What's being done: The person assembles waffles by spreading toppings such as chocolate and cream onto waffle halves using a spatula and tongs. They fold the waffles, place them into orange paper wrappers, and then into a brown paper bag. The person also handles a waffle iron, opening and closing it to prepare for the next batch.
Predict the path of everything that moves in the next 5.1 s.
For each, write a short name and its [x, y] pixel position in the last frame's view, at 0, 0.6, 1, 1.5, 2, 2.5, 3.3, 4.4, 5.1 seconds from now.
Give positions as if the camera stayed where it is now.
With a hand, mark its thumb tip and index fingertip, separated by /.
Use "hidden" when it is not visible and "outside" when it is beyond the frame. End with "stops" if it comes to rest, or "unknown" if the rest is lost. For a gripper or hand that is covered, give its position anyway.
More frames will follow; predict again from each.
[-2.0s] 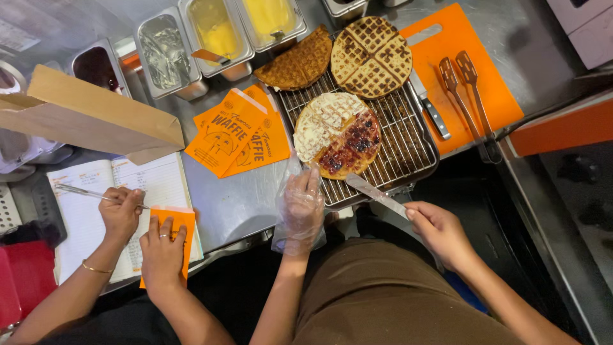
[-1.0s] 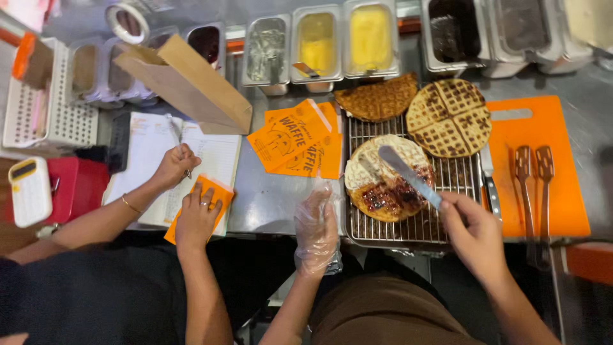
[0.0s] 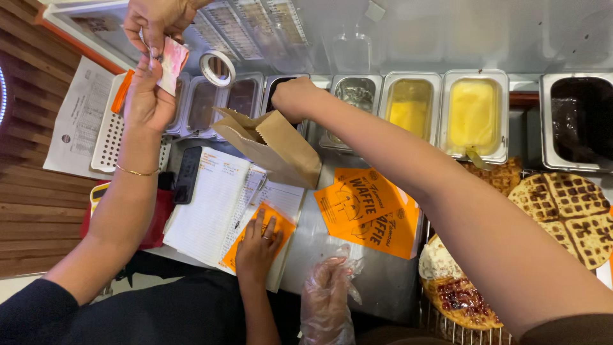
metal jam spatula: [312, 110] [290, 106] [305, 74] [498, 233] [483, 337] outside outside outside [357, 109]
waffle with cream and jam: [460, 286] [460, 286] [460, 286] [460, 286] [460, 286] [460, 286] [460, 286] [520, 314] [506, 339]
left hand: [212, 141]/[208, 132] [176, 218]/[173, 203] [250, 244]/[247, 227] [380, 294]/[379, 281] [437, 300]/[442, 290] [431, 298]/[436, 287] [472, 269]/[470, 264] outside/[559, 332] outside/[461, 307]
right hand: [296, 113]/[293, 111] [299, 95]/[297, 100] [331, 66]/[324, 69] [579, 276]/[560, 275] outside outside outside outside [379, 118]/[375, 111]

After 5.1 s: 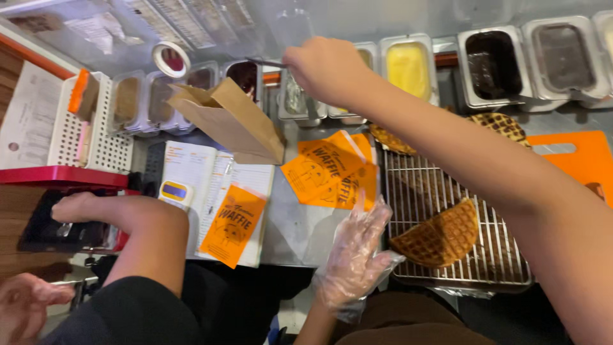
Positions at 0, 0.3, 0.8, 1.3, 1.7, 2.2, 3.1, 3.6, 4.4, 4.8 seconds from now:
metal jam spatula: [271, 63] [264, 81] [256, 101] stops
waffle with cream and jam: [439, 238] [439, 238] [439, 238] [436, 221] [406, 202] [424, 181] stops
round waffle: [498, 129] [498, 129] [498, 129] [498, 129] [498, 129] [497, 147] [499, 157] [476, 212] stops
metal slotted tongs: [587, 229] [587, 229] [588, 226] [590, 222] [537, 226] [543, 208] [568, 270] [525, 295] [561, 257] [541, 298]
left hand: [391, 255]/[384, 213] [334, 236]/[331, 209] [389, 221]/[391, 203] [478, 233]/[482, 196] [475, 188]/[470, 148] [482, 196]/[495, 166] [526, 205]/[532, 166] [468, 248]/[488, 222] [510, 226]/[532, 204] [505, 237]/[529, 229]
right hand: [293, 68]/[290, 64] [247, 88]/[250, 82] [477, 104]/[475, 92] [579, 235]/outside [585, 253]/[600, 226] [587, 236]/[593, 209] [607, 306]/outside [574, 322]/[563, 293] [611, 283]/[611, 266] [593, 326]/[587, 304]

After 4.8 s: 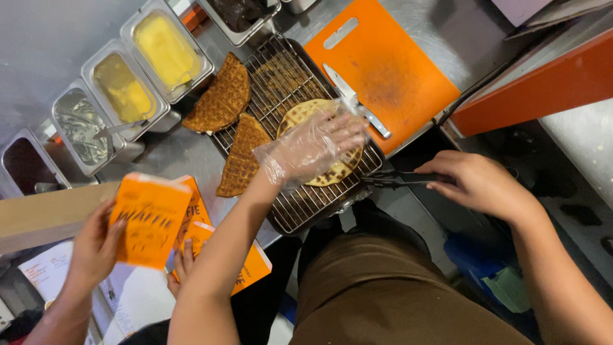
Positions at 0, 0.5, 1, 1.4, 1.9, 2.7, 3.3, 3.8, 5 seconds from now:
waffle with cream and jam: [243, 156] [243, 156] [243, 156] [258, 145] [256, 134] [232, 84] [222, 99] stops
round waffle: [320, 142] [317, 140] [323, 144] [326, 145] [326, 145] [326, 145] [302, 142] [298, 148] [315, 128]
metal slotted tongs: [407, 178] [407, 153] [419, 137] [410, 163] [406, 164] [420, 163] [376, 156] [387, 147] [363, 140]
left hand: [343, 155]/[359, 133] [356, 132]/[339, 94] [355, 162]/[366, 125] [259, 139]/[234, 134] [250, 150]/[244, 136] [241, 110]/[214, 76] [322, 135]/[302, 100] [308, 144]/[324, 118] [296, 108]/[287, 80]
right hand: [429, 188]/[420, 172] [432, 164]/[423, 147] [445, 153]/[438, 134] [431, 176]/[424, 157] [429, 177]/[420, 157] [442, 178]/[432, 155] [400, 161]/[385, 146] [408, 162]/[404, 143] [380, 151]/[378, 138]

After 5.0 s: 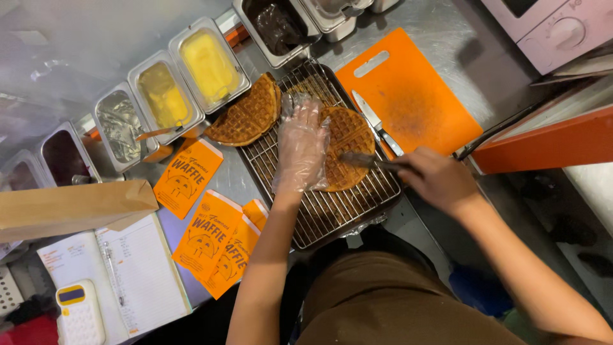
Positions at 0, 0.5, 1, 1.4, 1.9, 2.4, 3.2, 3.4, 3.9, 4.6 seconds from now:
round waffle: [333, 149] [335, 150] [337, 149] [340, 150] [340, 145] [308, 170] stops
metal slotted tongs: [383, 164] [370, 132] [358, 136] [395, 126] [425, 134] [394, 179] [386, 187] [413, 129] [390, 111] [374, 98]
left hand: [321, 129]/[315, 102] [300, 128]/[317, 99] [306, 109]/[314, 106] [309, 137]/[323, 106] [333, 147]/[337, 127] [268, 199]/[279, 186] [298, 182]/[283, 153] [297, 182]/[278, 155] [214, 216]/[203, 196] [102, 168]/[102, 166]
right hand: [398, 176]/[397, 163] [387, 148]/[388, 138] [375, 147]/[378, 139] [408, 147]/[411, 135] [438, 158]/[441, 142] [409, 202]/[408, 188] [405, 208]/[400, 197] [421, 153]/[429, 137] [363, 123]/[371, 86] [124, 172]/[133, 162]

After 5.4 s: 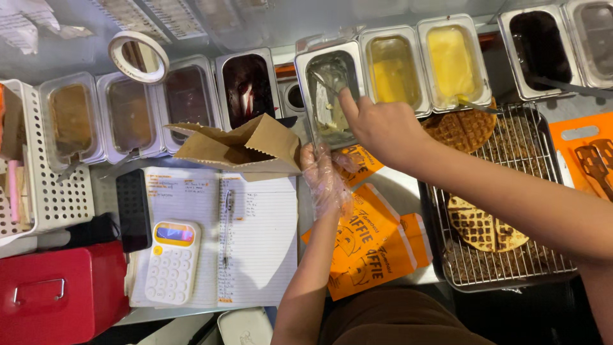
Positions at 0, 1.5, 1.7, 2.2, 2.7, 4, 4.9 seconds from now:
metal cream spatula: [337, 88] [334, 154] [330, 153] [338, 130] [465, 185] [514, 197] [513, 182]
steel container of white cream: [333, 94] [338, 103] [338, 103] [335, 103] [339, 88] stops
left hand: [325, 145]/[324, 142] [323, 150]/[322, 147] [323, 151]/[322, 146] [325, 153]/[323, 148] [337, 132]/[336, 131] [518, 191]/[521, 162] [524, 192]/[529, 161]
right hand: [365, 122]/[352, 90] [350, 174]/[341, 155] [346, 173]/[333, 162] [372, 155]/[357, 140] [538, 234]/[526, 228] [597, 229]/[596, 215] [605, 213]/[602, 197]

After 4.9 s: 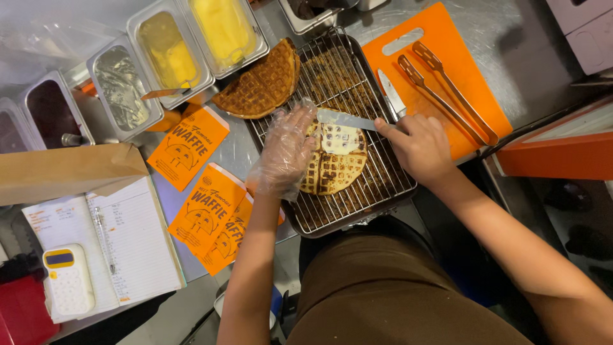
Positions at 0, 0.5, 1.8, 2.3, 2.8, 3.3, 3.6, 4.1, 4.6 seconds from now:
metal cream spatula: [354, 122] [364, 154] [389, 158] [403, 140] [357, 186] [367, 160] [171, 126] [148, 104] [134, 90]
left hand: [313, 139]/[312, 106] [315, 137]/[309, 100] [314, 138]/[310, 108] [314, 139]/[311, 109] [314, 137]/[311, 109] [279, 151]/[271, 126] [124, 174]/[131, 161] [121, 141]/[123, 135] [123, 140]/[129, 136]
right hand: [393, 136]/[376, 123] [396, 166]/[384, 156] [427, 183]/[407, 162] [439, 169]/[423, 149] [393, 207]/[376, 189] [407, 196]/[392, 170] [207, 139]/[204, 126] [131, 99]/[136, 96] [130, 77]/[137, 79]

